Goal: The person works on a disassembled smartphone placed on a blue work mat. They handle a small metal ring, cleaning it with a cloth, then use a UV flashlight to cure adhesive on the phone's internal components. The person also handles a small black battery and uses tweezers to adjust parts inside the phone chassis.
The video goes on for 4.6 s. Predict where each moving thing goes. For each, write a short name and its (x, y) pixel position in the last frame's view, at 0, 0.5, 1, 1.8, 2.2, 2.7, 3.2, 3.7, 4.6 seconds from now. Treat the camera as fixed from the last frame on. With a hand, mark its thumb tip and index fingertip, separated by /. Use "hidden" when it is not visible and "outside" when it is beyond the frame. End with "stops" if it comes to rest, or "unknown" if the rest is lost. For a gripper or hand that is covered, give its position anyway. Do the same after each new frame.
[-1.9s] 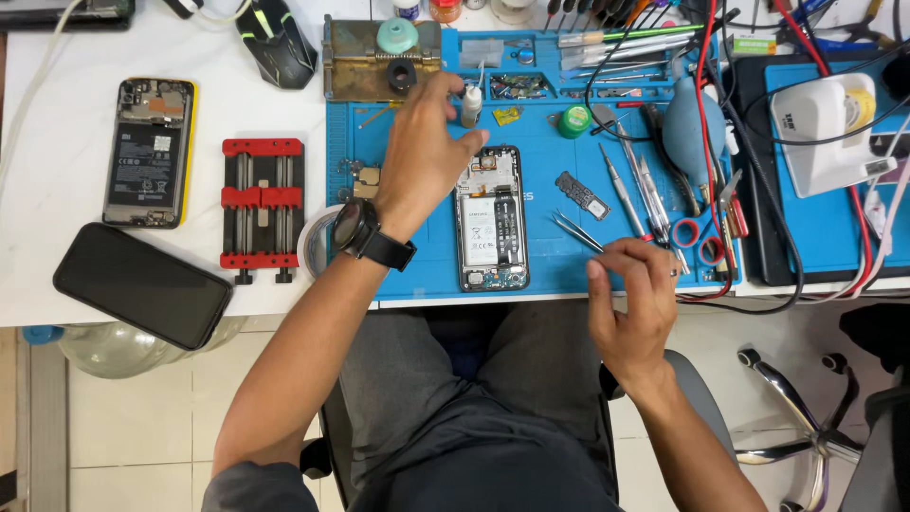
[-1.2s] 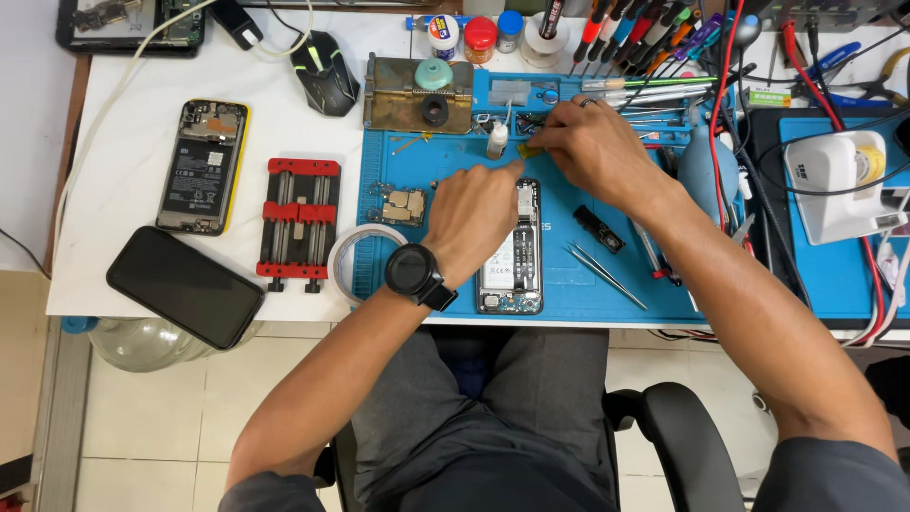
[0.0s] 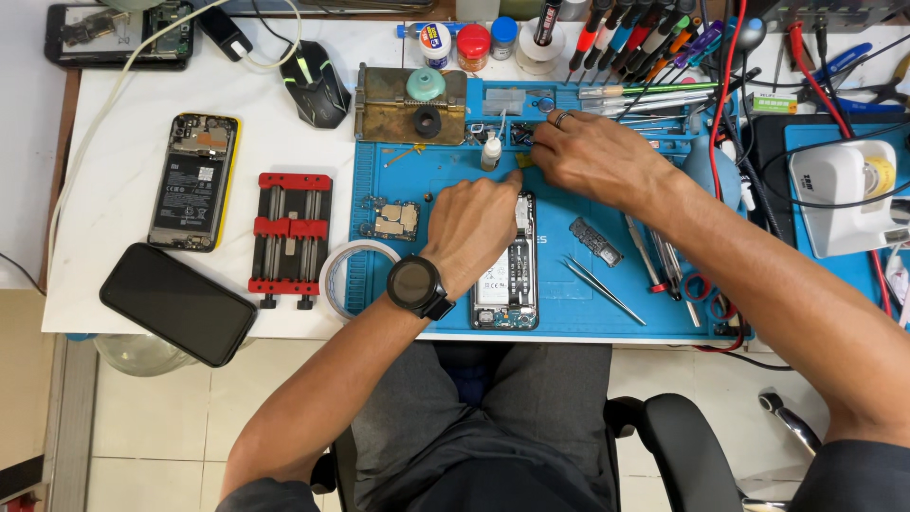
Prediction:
right hand: (544, 159)/(548, 157) (555, 160)/(557, 159) (545, 162)/(549, 160) (555, 172)/(556, 170) (557, 147)/(554, 145) (554, 147)/(550, 145) (554, 163)/(550, 160) (549, 145)/(548, 147) (559, 161)/(555, 161)

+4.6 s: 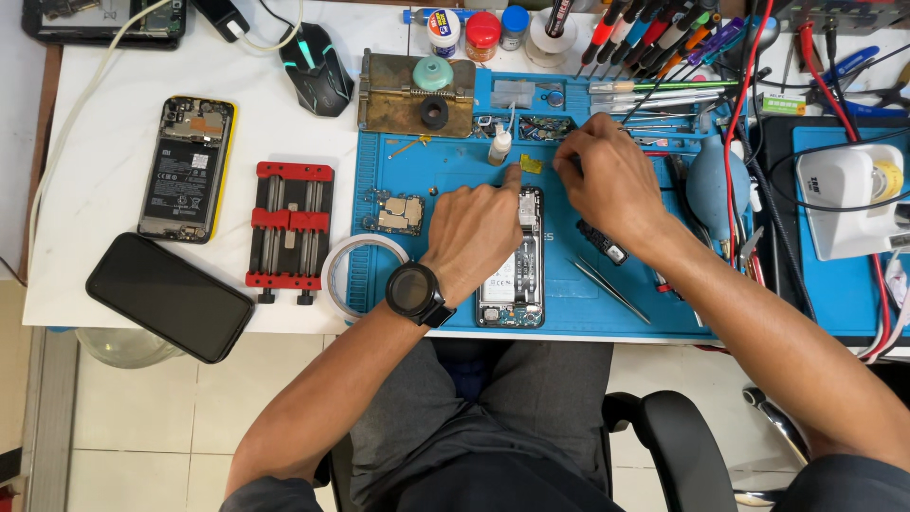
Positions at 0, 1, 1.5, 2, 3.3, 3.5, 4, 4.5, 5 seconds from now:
small metal ring pin (SIM ejector): hidden hidden hidden hidden (547, 373) (523, 372) (493, 387) (450, 401) (449, 384)
left hand: (499, 202)/(512, 169) (497, 505)/(517, 497) (448, 476)/(434, 452) (492, 414)/(495, 390) (535, 390)/(536, 379) (515, 384)/(515, 381) (481, 395)/(489, 398) (440, 413)/(447, 418) (442, 395)/(447, 398)
right hand: (567, 159)/(563, 158) (625, 223)/(631, 232) (565, 179)/(565, 164) (557, 168)/(554, 163) (551, 382)/(558, 379) (547, 374)/(540, 344) (678, 251)/(677, 237) (539, 169)/(535, 140) (558, 147)/(554, 129)

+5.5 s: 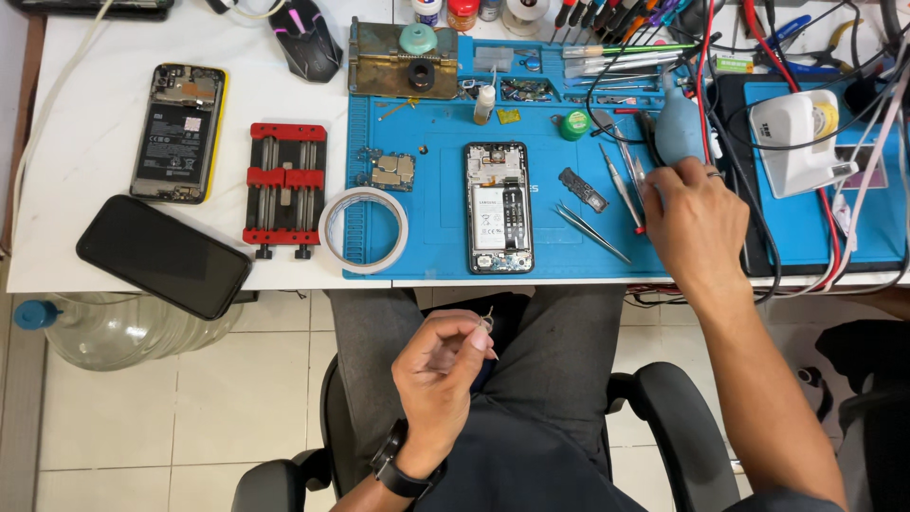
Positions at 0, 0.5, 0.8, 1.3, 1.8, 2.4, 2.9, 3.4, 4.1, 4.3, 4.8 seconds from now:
small metal ring pin (SIM ejector): (486, 323) (496, 323) (499, 321) (492, 323) (487, 322) (508, 331) (494, 333) (469, 348) (413, 371) (415, 368) (410, 363)
cream utility knife: hidden hidden hidden hidden hidden (704, 245) (756, 270) (556, 371) (449, 389) (460, 367) (438, 356)
red-handled scissors: hidden hidden (689, 194) (691, 206) (692, 216) stops
silver craft scalpel: (674, 198) (674, 198) (657, 198) (642, 199) (631, 215) stops
left hand: (481, 333)/(481, 333) (493, 332)/(493, 332) (493, 333)/(495, 332) (492, 333)/(491, 331) (491, 332)/(489, 330) (507, 345)/(512, 342) (489, 346)/(498, 344) (468, 357)/(474, 359) (414, 384)/(417, 384) (416, 380)/(420, 386) (410, 373)/(416, 378)
right hand: (648, 182)/(656, 183) (655, 202)/(660, 192) (683, 191)/(693, 187) (658, 238)/(654, 201) (741, 210)/(741, 203) (697, 266)/(721, 228) (771, 300)/(760, 331) (576, 378)/(523, 363) (460, 402)/(443, 353) (467, 377)/(454, 334) (446, 363)/(433, 329)

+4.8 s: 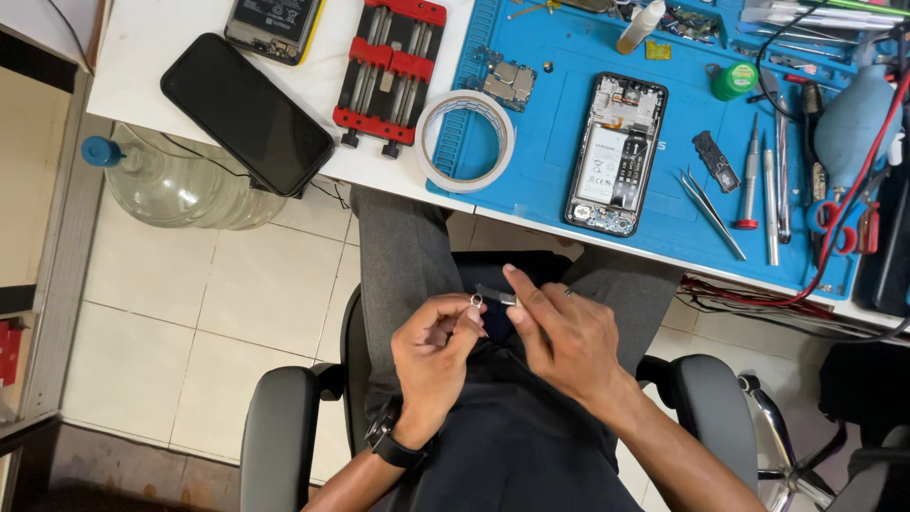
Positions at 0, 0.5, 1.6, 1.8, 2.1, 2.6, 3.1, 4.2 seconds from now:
small metal ring pin (SIM ejector): (476, 299) (402, 308) (374, 308) (369, 308) (365, 307) (359, 315) (363, 311) (456, 236)
cream utility knife: (509, 300) (439, 281) (410, 270) (409, 276) (392, 311) (396, 273) (398, 282) (518, 239)
left hand: (475, 308)/(479, 316) (402, 319)/(407, 327) (375, 319)/(381, 324) (369, 319)/(374, 323) (368, 321)/(370, 326) (355, 324)/(362, 330) (366, 321)/(372, 331) (457, 253)/(455, 248)
right hand: (516, 309)/(511, 270) (442, 289)/(433, 253) (412, 293)/(400, 255) (410, 282)/(402, 248) (392, 322)/(379, 278) (392, 278)/(393, 253) (399, 288)/(394, 267) (467, 230)/(459, 230)

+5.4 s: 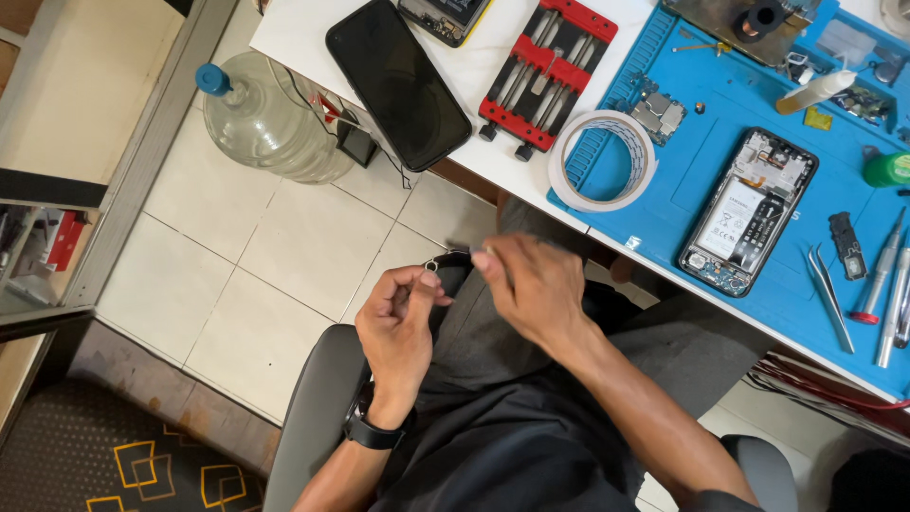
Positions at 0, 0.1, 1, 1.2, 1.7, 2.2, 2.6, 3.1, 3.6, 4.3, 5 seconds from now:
small metal ring pin (SIM ejector): (431, 266) (431, 271) (436, 275) (431, 276) (442, 276) (453, 290) (456, 300) (447, 293) (461, 292) (485, 301) (472, 294)
cream utility knife: (475, 252) (455, 286) (450, 288) (454, 285) (455, 285) (481, 288) (475, 301) (487, 296) (500, 290) (505, 297) (513, 309)
left hand: (428, 271)/(434, 279) (426, 277)/(434, 281) (426, 282)/(431, 289) (425, 279)/(427, 283) (430, 284)/(433, 284) (448, 299)/(454, 306) (452, 313)/(447, 316) (443, 303)/(442, 307) (456, 307)/(456, 306) (476, 312)/(473, 310) (469, 302)/(467, 305)
right hand: (476, 260)/(486, 248) (452, 293)/(462, 281) (451, 290)/(459, 282) (455, 284)/(461, 280) (451, 290)/(462, 276) (478, 295)/(485, 278) (470, 311)/(482, 286) (502, 322)/(491, 271) (512, 322)/(502, 281) (518, 330)/(505, 295) (524, 323)/(508, 287)

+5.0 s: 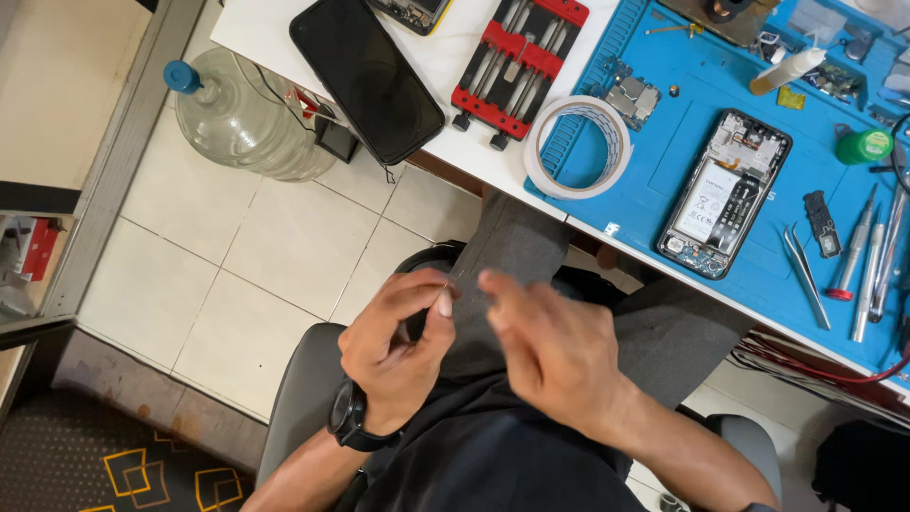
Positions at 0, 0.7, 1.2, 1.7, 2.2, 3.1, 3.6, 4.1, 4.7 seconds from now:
small metal ring pin (SIM ejector): (448, 287) (454, 287) (434, 281) (419, 285) (416, 282) (427, 291) (431, 293) (447, 302) (457, 303)
cream utility knife: (491, 300) (470, 314) (461, 275) (449, 251) (453, 273) (453, 253) (484, 274) (521, 300) (524, 277)
left hand: (445, 296)/(442, 298) (442, 305)/(443, 300) (430, 289)/(430, 296) (414, 289)/(418, 296) (415, 287)/(419, 291) (424, 298)/(427, 300) (425, 303)/(426, 303) (439, 310)/(442, 318) (455, 306)/(457, 313)
right hand: (503, 314)/(485, 278) (497, 312)/(489, 306) (490, 287)/(470, 279) (466, 264)/(458, 258) (453, 276)/(455, 268) (467, 260)/(480, 275) (476, 284)/(483, 281) (462, 303)/(455, 284) (474, 294)/(473, 284)

